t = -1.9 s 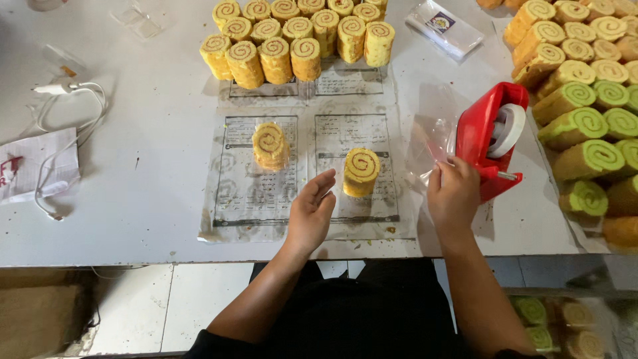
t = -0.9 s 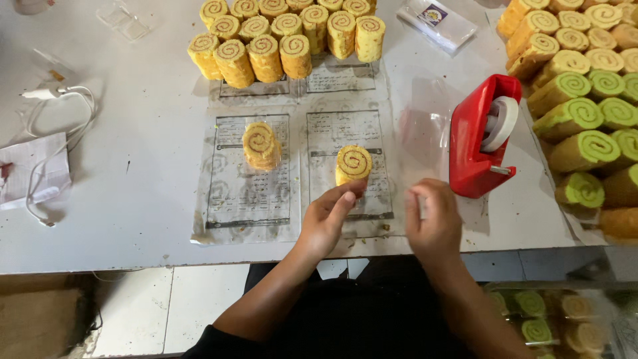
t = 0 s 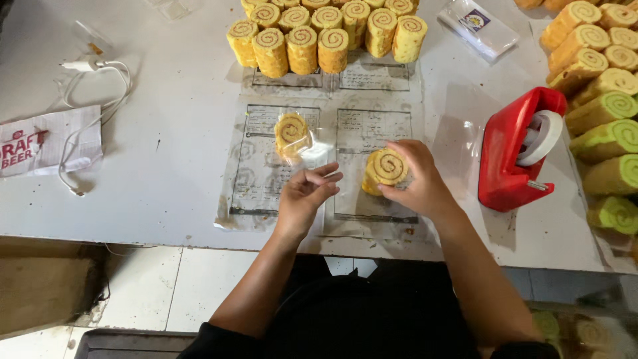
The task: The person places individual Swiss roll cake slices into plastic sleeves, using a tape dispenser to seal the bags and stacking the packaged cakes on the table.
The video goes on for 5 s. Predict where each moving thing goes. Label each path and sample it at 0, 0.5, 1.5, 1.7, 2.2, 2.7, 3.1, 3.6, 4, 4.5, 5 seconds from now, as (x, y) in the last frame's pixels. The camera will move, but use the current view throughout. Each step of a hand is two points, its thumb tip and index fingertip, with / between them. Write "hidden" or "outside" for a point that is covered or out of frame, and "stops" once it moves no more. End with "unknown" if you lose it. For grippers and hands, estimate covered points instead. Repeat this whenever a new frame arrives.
yellow Swiss roll slice: (388, 167) (401, 168) (378, 205) (375, 202) (380, 201) (376, 198) (383, 197) (386, 202) (403, 197) (404, 202) (425, 195)
clear plastic sleeve: (311, 155) (331, 184) (379, 207) (378, 209) (387, 203) (385, 201) (389, 199) (386, 204) (397, 200) (400, 203) (422, 198)
left hand: (336, 184)/(328, 183) (333, 187)/(339, 155) (370, 200)/(375, 184) (349, 197)/(376, 180) (377, 201)/(376, 178) (373, 202)/(372, 174) (380, 203)/(380, 171) (382, 209)/(384, 186) (368, 196)/(369, 170) (383, 194)/(376, 196) (412, 190)/(396, 172)
right hand: (379, 188)/(388, 143) (389, 187)/(411, 142) (397, 164)/(391, 155) (394, 209)/(385, 201) (384, 229)/(418, 171) (405, 229)/(429, 187) (395, 219)/(400, 220) (395, 208)/(408, 211) (410, 201)/(439, 185) (411, 207)/(427, 175) (430, 197)/(443, 179)

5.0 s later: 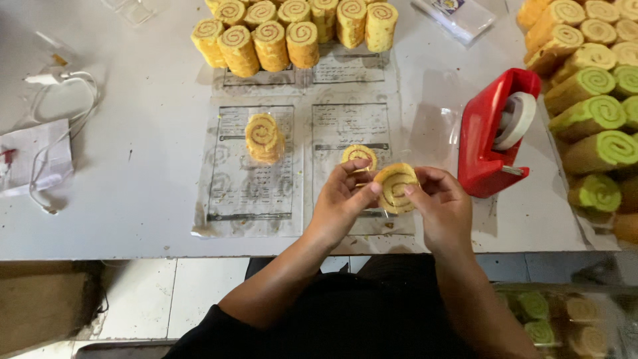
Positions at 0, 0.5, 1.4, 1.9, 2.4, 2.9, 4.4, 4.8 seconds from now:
yellow Swiss roll slice: (396, 187) (420, 197) (411, 200) (406, 201) (400, 207) (393, 207) (270, 191) (264, 189)
clear plastic sleeve: (394, 190) (421, 191) (412, 199) (405, 204) (400, 205) (393, 205) (270, 191) (264, 189)
left hand: (381, 184)/(368, 166) (427, 194)/(416, 195) (416, 197)/(408, 198) (410, 198)/(400, 197) (404, 205)/(396, 200) (396, 210)/(387, 202) (287, 189)/(279, 181) (340, 196)/(336, 192)
right hand: (402, 189)/(415, 169) (510, 180)/(515, 178) (500, 193)/(499, 202) (500, 191)/(498, 201) (428, 223)/(432, 238) (405, 206)/(422, 221) (412, 185)/(414, 180) (431, 183)/(435, 177)

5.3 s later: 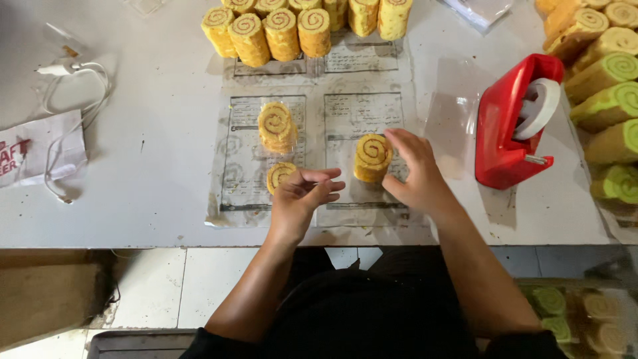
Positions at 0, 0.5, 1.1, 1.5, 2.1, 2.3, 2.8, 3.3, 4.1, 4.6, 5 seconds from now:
yellow Swiss roll slice: (374, 152) (381, 156) (356, 178) (357, 181) (366, 206) (365, 205) (372, 206) (373, 200) (370, 197) (377, 203) (391, 194)
clear plastic sleeve: (317, 168) (310, 173) (352, 190) (357, 197) (370, 216) (369, 215) (373, 212) (381, 203) (376, 200) (377, 205) (389, 197)
left hand: (331, 184)/(326, 181) (318, 179)/(321, 158) (328, 180)/(340, 154) (347, 179)/(351, 150) (349, 193)/(372, 187) (334, 181)/(373, 180) (368, 196)/(376, 189) (370, 197)/(375, 187) (368, 199)/(367, 184) (374, 205)/(374, 190) (371, 197)/(365, 197)
right hand: (390, 175)/(386, 132) (370, 175)/(379, 129) (339, 210)/(369, 154) (347, 204)/(376, 177) (386, 196)/(376, 185) (386, 211)/(373, 202) (365, 225)/(402, 173) (366, 220)/(412, 173) (387, 217)/(387, 216) (389, 202)/(402, 202) (409, 193)/(421, 196)

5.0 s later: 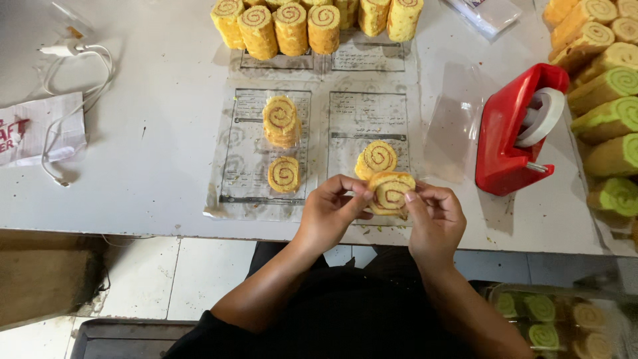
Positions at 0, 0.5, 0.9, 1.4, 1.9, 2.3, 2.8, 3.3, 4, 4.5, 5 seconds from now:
yellow Swiss roll slice: (391, 193) (391, 198) (408, 199) (435, 204) (431, 203) (427, 211) (409, 222) (362, 228) (279, 170) stops
clear plastic sleeve: (389, 196) (389, 200) (405, 201) (437, 206) (433, 204) (430, 212) (410, 224) (366, 232) (279, 174) stops
left hand: (371, 195)/(364, 195) (372, 195)/(364, 199) (393, 200)/(374, 174) (427, 201)/(408, 171) (423, 201)/(405, 170) (420, 210)/(406, 174) (407, 222)/(397, 184) (358, 230)/(354, 185) (275, 187)/(265, 180) (277, 177)/(257, 164) (266, 173)/(262, 167)
right hand: (409, 193)/(420, 197) (403, 200)/(419, 172) (414, 197)/(431, 176) (539, 164)/(545, 165) (528, 177)/(527, 187) (495, 204)/(497, 220) (423, 211)/(442, 221) (375, 203)/(380, 210) (298, 162)/(297, 148) (364, 180)/(363, 175) (293, 173)/(299, 163)

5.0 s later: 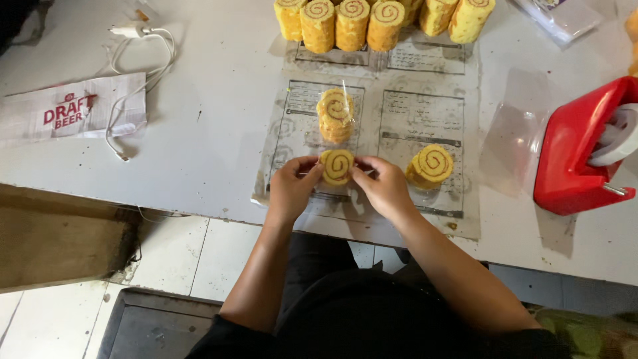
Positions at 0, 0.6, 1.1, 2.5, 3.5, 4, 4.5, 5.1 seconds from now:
yellow Swiss roll slice: (435, 163) (435, 163) (435, 163) (422, 188) (427, 210) (428, 209) (430, 209) (426, 203)
clear plastic sleeve: hidden (520, 140) (517, 163) (422, 198) (437, 224) (445, 213) (447, 213) (440, 209)
left hand: (323, 167)/(317, 161) (362, 168)/(361, 158) (409, 172)/(409, 168) (399, 213)/(412, 154) (424, 204)/(431, 183) (430, 213)/(433, 192) (426, 214)/(435, 195) (427, 208)/(427, 191)
right hand: (349, 169)/(354, 160) (480, 174)/(478, 173) (525, 176)/(524, 177) (400, 204)/(445, 171) (444, 230)/(434, 203) (425, 228)/(484, 178) (431, 231)/(458, 215) (428, 224)/(450, 215)

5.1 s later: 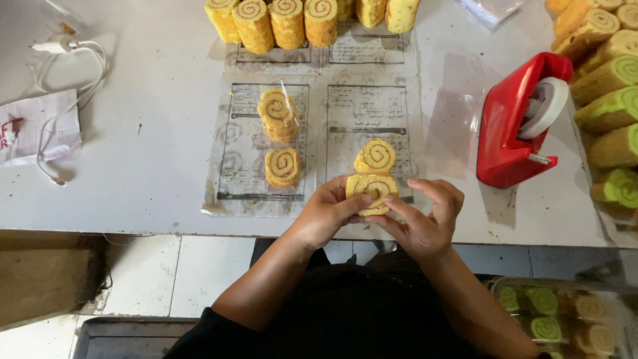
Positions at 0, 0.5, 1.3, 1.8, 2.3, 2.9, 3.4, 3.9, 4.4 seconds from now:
yellow Swiss roll slice: (372, 193) (369, 195) (368, 190) (372, 193) (380, 198) (390, 191) (394, 193) (393, 195) (416, 188)
clear plastic sleeve: (378, 197) (378, 198) (378, 195) (380, 197) (380, 200) (387, 193) (390, 194) (392, 197) (411, 191)
left hand: (372, 198)/(373, 182) (370, 202)/(372, 181) (372, 200)/(375, 176) (376, 201)/(375, 178) (369, 189)/(381, 181) (367, 190)/(358, 187) (367, 187)/(363, 191) (371, 186)/(357, 183) (395, 183)/(385, 171)
right hand: (371, 213)/(388, 202) (369, 211)/(396, 196) (390, 205)/(393, 206) (389, 203)/(405, 192) (406, 194)/(407, 202) (413, 196)/(414, 203) (418, 194)/(416, 208) (417, 195)/(430, 179) (427, 188)/(434, 181)

